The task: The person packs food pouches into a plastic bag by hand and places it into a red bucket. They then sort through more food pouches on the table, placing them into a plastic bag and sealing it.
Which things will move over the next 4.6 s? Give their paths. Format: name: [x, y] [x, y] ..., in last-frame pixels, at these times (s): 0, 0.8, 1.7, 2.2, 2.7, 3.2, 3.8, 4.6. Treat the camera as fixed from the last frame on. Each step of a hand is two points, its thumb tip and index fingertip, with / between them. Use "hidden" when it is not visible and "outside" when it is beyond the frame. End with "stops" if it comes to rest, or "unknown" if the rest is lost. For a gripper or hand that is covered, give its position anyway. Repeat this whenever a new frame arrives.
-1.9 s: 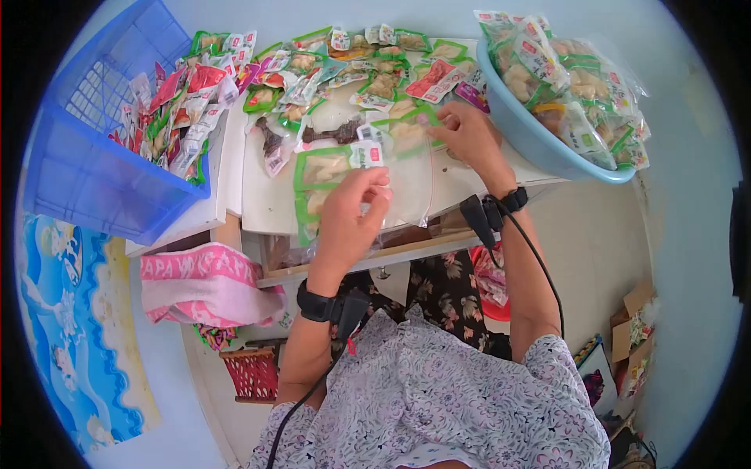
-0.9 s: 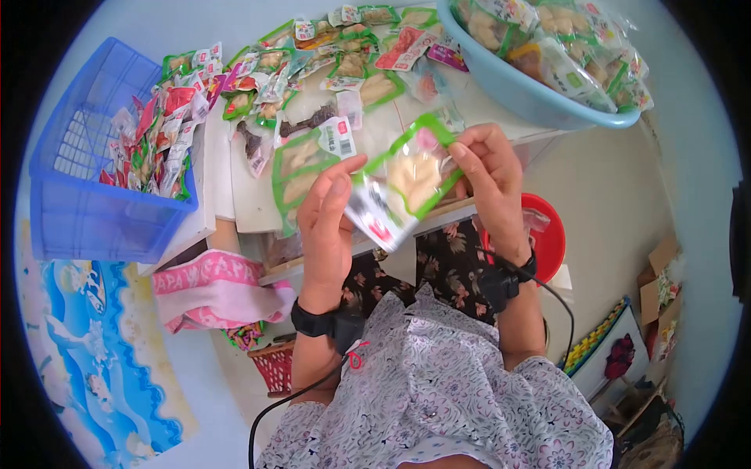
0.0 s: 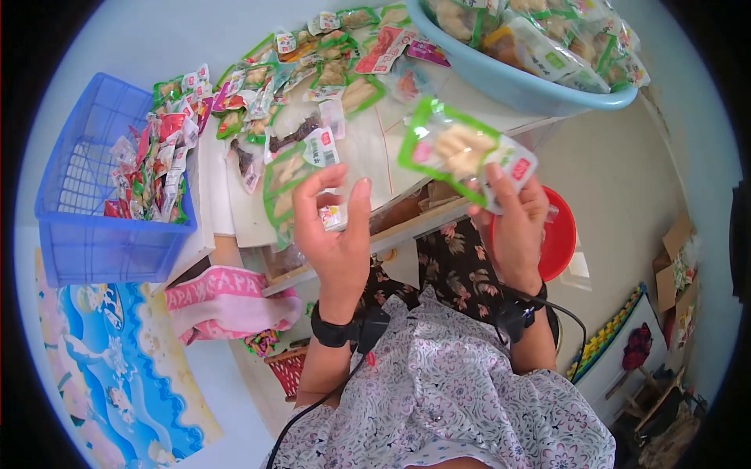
clear zip bag with green food pouches: [311, 182] [314, 185] [290, 201] [290, 211] [313, 205] [317, 188] [335, 175] [336, 174]
green-edged food pouch with pink sticker: [467, 155] [460, 159] [361, 177] [303, 214] [310, 221] [296, 200] [308, 189] [308, 189]
left hand: [367, 184]/[338, 173] [365, 192]/[358, 188] [340, 194]/[330, 183] [355, 206]/[337, 189] [316, 254]/[254, 211] [331, 222]/[265, 183] [255, 162]/[241, 143] [244, 118]/[232, 120]
right hand: [494, 170]/[484, 162] [490, 164]/[482, 151] [396, 165]/[392, 155] [351, 194]/[347, 186] [353, 192]/[365, 203] [339, 175]/[351, 182] [402, 127]/[397, 122] [401, 139]/[397, 132]

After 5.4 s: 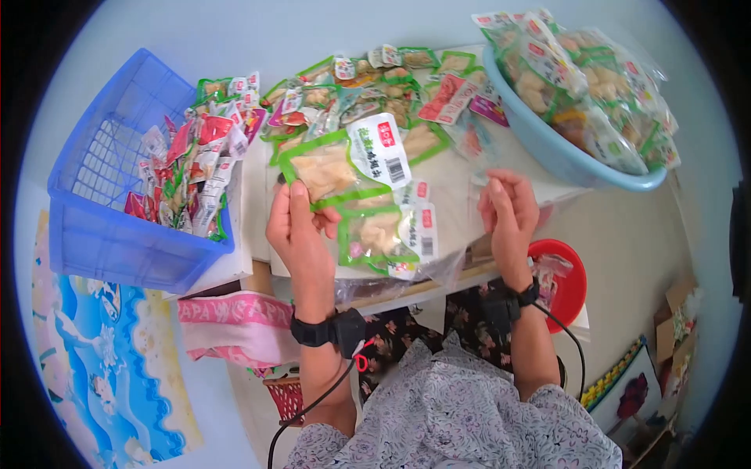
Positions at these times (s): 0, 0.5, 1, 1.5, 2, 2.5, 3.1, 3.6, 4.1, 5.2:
clear zip bag with green food pouches: [405, 232] [399, 227] [402, 223] [394, 224] [393, 230] [397, 225] [406, 232] [400, 230] [306, 221] [367, 201]
green-edged food pouch with pink sticker: [387, 234] [387, 234] [387, 234] [387, 234] [373, 245] [381, 238] [398, 240] [398, 242] hidden hidden
green-edged food pouch: [346, 164] [486, 223] [534, 233] [475, 232] [433, 216] [387, 200] [381, 205] [374, 210] [298, 242] hidden
left hand: [292, 183]/[314, 186] [422, 237]/[424, 219] [451, 249]/[445, 233] [439, 241]/[443, 229] [447, 258]/[459, 234] [439, 262]/[443, 243] [373, 248]/[367, 226] [374, 258]/[363, 239] [356, 251]/[267, 219] [380, 241]/[360, 208]
right hand: [495, 182]/[487, 176] [524, 223]/[513, 207] [564, 240]/[553, 223] [506, 224]/[491, 218] [463, 219]/[451, 210] [440, 208]/[437, 188] [483, 214]/[492, 191] [443, 234]/[471, 196] [354, 196]/[304, 192] [432, 236]/[432, 231]

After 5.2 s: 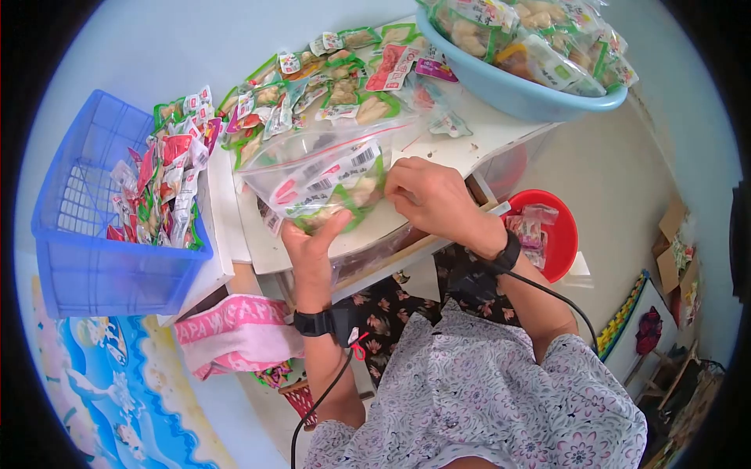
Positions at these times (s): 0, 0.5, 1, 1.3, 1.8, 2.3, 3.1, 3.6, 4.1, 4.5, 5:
clear zip bag with green food pouches: [326, 176] [298, 161] [294, 133] [314, 166] [327, 188] [337, 182] [310, 181] [320, 173] [325, 166] [334, 178] [336, 198]
left hand: [346, 211]/[322, 185] [318, 199]/[284, 178] [310, 162]/[284, 140] [334, 199]/[304, 171] [345, 214]/[321, 182] [300, 185]/[288, 158] [220, 164]/[235, 146] [217, 177]/[235, 157] [268, 185]/[244, 159] [332, 202]/[290, 149] [320, 217]/[278, 154]
right hand: [398, 197]/[397, 192] [405, 164]/[404, 158] [411, 157]/[413, 160] [403, 173]/[400, 149] [361, 206]/[359, 160] [355, 160]/[340, 139] [336, 78]/[332, 85] [341, 158]/[336, 160] [347, 131]/[355, 160] [354, 136]/[369, 160] [340, 144]/[341, 119]

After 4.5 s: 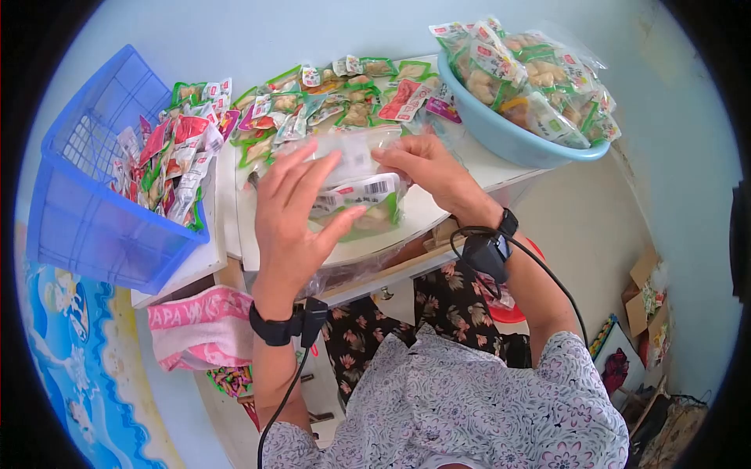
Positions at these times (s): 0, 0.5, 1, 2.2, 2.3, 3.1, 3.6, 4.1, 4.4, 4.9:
clear zip bag with green food pouches: [350, 185] [349, 204] [327, 215] [535, 291] [532, 292] [529, 271] stops
left hand: [347, 205]/[326, 148] [328, 220]/[304, 153] [341, 235]/[315, 187] [394, 202]/[379, 179] [391, 203]/[377, 180] [415, 198]/[395, 179] [389, 204]/[378, 184] [347, 280]/[338, 269] [356, 283]/[349, 273] [335, 285]/[334, 287]
right hand: [375, 152]/[383, 176] [368, 154]/[371, 134] [352, 212]/[360, 193] [547, 290]/[545, 296] [543, 291]/[541, 297] [538, 277]/[539, 277] [500, 255]/[496, 256] [456, 288]/[453, 287] [388, 306]/[387, 304] [400, 297]/[398, 298]

